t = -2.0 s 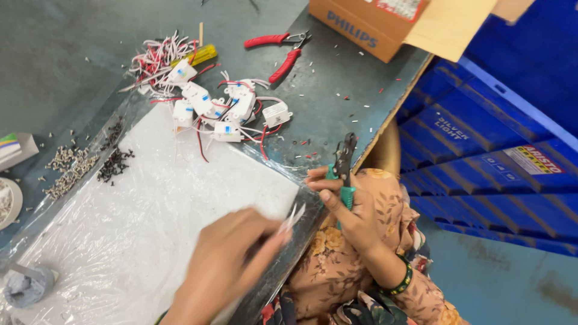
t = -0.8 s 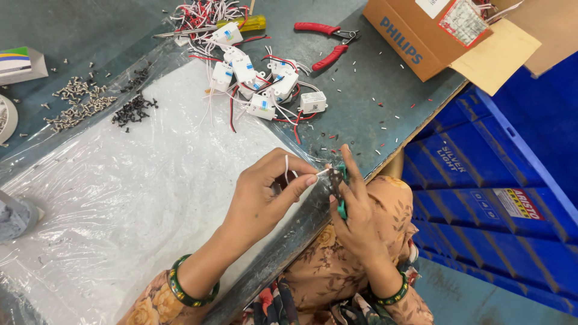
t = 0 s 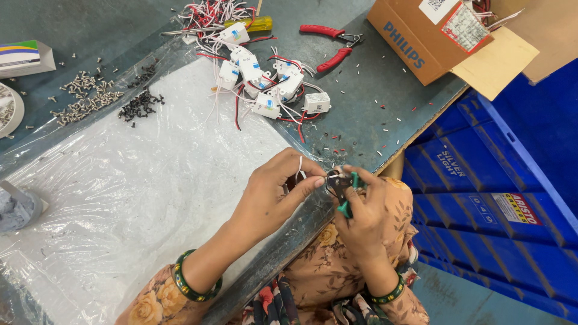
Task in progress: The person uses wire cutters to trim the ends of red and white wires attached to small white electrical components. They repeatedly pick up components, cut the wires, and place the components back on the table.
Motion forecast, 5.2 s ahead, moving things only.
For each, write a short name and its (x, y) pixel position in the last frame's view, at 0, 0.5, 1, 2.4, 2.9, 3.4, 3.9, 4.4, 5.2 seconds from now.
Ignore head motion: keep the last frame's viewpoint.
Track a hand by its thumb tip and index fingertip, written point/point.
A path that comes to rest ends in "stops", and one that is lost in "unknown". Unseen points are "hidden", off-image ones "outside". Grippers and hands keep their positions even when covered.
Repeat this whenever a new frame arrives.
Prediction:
green-handled wire stripper: (343, 190) (343, 191) (344, 193) (359, 193) (373, 178) (342, 183) (340, 186) (343, 187) (345, 188)
left hand: (321, 182)/(319, 174) (321, 182)/(317, 175) (320, 178)/(317, 170) (317, 174)/(319, 176) (315, 175)/(319, 168) (312, 171)/(316, 168) (312, 171)/(316, 170) (312, 176)/(315, 175) (312, 176)/(314, 176)
right hand: (336, 196)/(339, 179) (332, 195)/(340, 182) (329, 196)/(343, 199) (368, 204)/(331, 192) (352, 193)/(345, 184) (342, 201)/(338, 181) (343, 207)/(335, 187) (345, 207)/(330, 175) (333, 198)/(344, 185)

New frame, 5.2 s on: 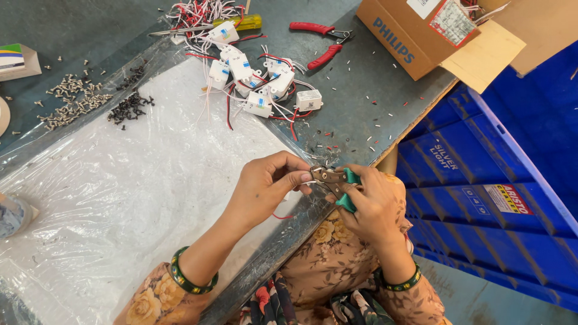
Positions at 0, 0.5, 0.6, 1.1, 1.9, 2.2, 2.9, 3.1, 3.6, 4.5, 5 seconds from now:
green-handled wire stripper: (339, 185) (339, 185) (342, 186) (344, 188) (335, 201) (363, 189) (395, 172) (393, 174) (392, 174) (348, 180) (345, 183)
small white wired component: (278, 179) (282, 179) (284, 180) (285, 179) (282, 200) (283, 197) (283, 170) (289, 174) (304, 179) (286, 180) (288, 182)
left hand: (306, 174)/(308, 174) (308, 174)/(312, 170) (310, 176)/(314, 172) (311, 177)/(314, 174) (322, 183)/(315, 199) (313, 177)/(313, 189) (293, 174)/(292, 167) (300, 192)/(305, 192) (317, 208)/(319, 209) (317, 174)/(320, 164) (321, 178)/(323, 167)
right hand: (327, 195)/(338, 182) (332, 199)/(344, 189) (336, 202)/(349, 192) (344, 199)/(354, 195) (336, 226)/(321, 233) (369, 194)/(332, 192) (407, 178)/(385, 182) (395, 184)/(381, 185) (394, 189)/(377, 190) (343, 196)/(345, 180) (345, 196)/(338, 171)

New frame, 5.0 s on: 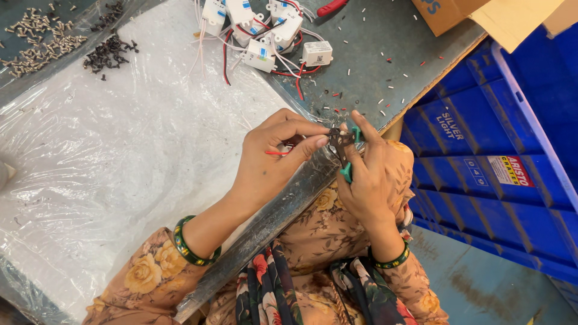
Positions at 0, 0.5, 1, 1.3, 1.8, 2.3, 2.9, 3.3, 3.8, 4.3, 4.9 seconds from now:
green-handled wire stripper: (346, 150) (349, 156) (348, 157) (348, 157) (348, 158) (336, 163) (368, 146) (366, 146) (373, 149) (377, 149) (351, 167)
small white wired component: (284, 146) (285, 147) (284, 148) (285, 149) (285, 149) (280, 148) (286, 142) (288, 145) (292, 153) (297, 159) (289, 152)
left hand: (322, 143)/(325, 131) (321, 143)/(324, 131) (320, 144)/(324, 132) (319, 144)/(324, 134) (320, 143)/(322, 133) (314, 140)/(318, 133) (322, 150)/(312, 139) (323, 155)/(318, 140) (316, 178)/(325, 165) (327, 159)/(330, 149) (324, 156)/(328, 149)
right hand: (343, 163)/(340, 136) (326, 164)/(347, 158) (346, 169)/(352, 162) (346, 169)/(352, 163) (347, 166)/(352, 161) (324, 198)/(323, 195) (354, 163)/(348, 152) (348, 162)/(343, 155) (352, 162)/(348, 155) (354, 168)/(353, 157) (346, 177)/(335, 158)

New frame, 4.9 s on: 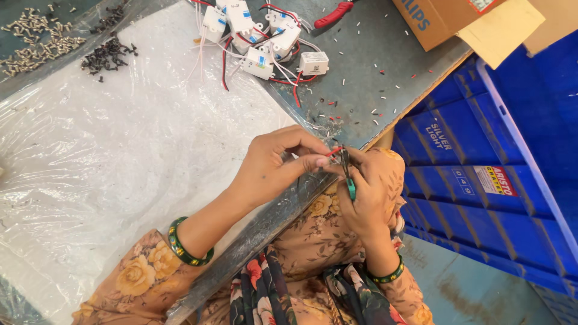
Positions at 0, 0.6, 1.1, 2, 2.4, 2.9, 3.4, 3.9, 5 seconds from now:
green-handled wire stripper: (348, 173) (344, 171) (345, 176) (347, 174) (336, 186) (363, 180) (398, 192) (413, 217) (410, 200)
small white wired component: (288, 157) (287, 158) (289, 160) (291, 163) (288, 172) (286, 169) (297, 178) outside hidden
small white wired component: (313, 63) (313, 63) (313, 63) (313, 63) (313, 63) (313, 63) (313, 63) hidden (272, 146)
left hand: (322, 161)/(327, 154) (323, 160)/(325, 150) (323, 162)/(328, 150) (328, 163)/(328, 155) (328, 164)/(323, 177) (319, 158)/(323, 170) (331, 176)/(332, 169) outside (266, 162)/(294, 152)
right hand: (342, 183)/(333, 164) (337, 185)/(334, 159) (332, 176)/(340, 165) (326, 180)/(340, 172) (342, 216)/(323, 223) (391, 180)/(360, 171) (406, 205)/(383, 204) (407, 233)/(391, 236) (408, 217)/(390, 219)

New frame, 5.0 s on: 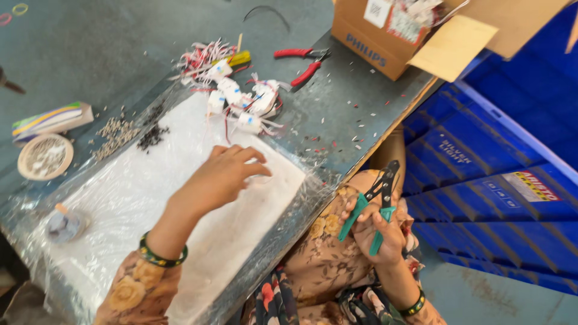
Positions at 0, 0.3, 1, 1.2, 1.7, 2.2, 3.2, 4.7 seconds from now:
green-handled wire stripper: (377, 200) (370, 194) (325, 162) (317, 158) (302, 177) (301, 176) (296, 175) (298, 182)
small white wired component: (246, 172) (225, 179) (251, 181) (250, 178) (232, 167) (231, 169) (226, 169) (226, 167)
left hand: (247, 186)/(267, 175) (236, 181)/(230, 168) (278, 182)/(281, 175) (275, 180)/(277, 175) (259, 168)/(259, 159) (262, 170)/(263, 167) stops
right hand: (379, 217)/(364, 221) (372, 212)/(357, 217) (304, 179)/(301, 172) (293, 175)/(293, 166) (299, 184)/(281, 168) (303, 187)/(296, 176) (300, 184)/(286, 158) (292, 189)/(296, 184)

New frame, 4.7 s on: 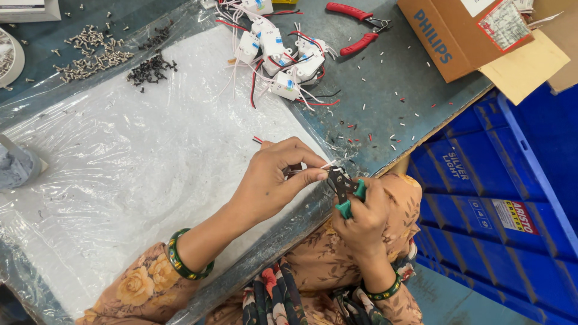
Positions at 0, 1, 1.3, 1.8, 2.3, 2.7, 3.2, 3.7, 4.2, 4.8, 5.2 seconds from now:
green-handled wire stripper: (347, 190) (379, 190) (368, 183) (363, 178) (357, 181) (356, 185) (355, 189) (359, 195) (371, 199) (406, 180) (404, 178)
small white wired component: (291, 170) (292, 170) (294, 174) (295, 172) (297, 173) (296, 174) (296, 173) (297, 176) (298, 180) (272, 118) (245, 104)
left hand: (324, 176)/(323, 169) (324, 172)/(327, 168) (327, 175)/(333, 170) (327, 176)/(327, 170) (329, 179)/(330, 173) (329, 183)/(328, 175) (328, 182)/(329, 175) (330, 184)/(329, 177) (331, 183)/(334, 178) (238, 91)/(236, 83) (224, 78)/(168, 46)
right hand: (336, 196)/(345, 193) (379, 201)/(358, 212) (349, 193)/(337, 192) (366, 195)/(365, 183) (357, 194)/(349, 181) (353, 204)/(344, 172) (348, 198)/(355, 191) (353, 203)/(366, 201) (388, 204)/(343, 186) (412, 190)/(382, 183) (409, 187)/(382, 187)

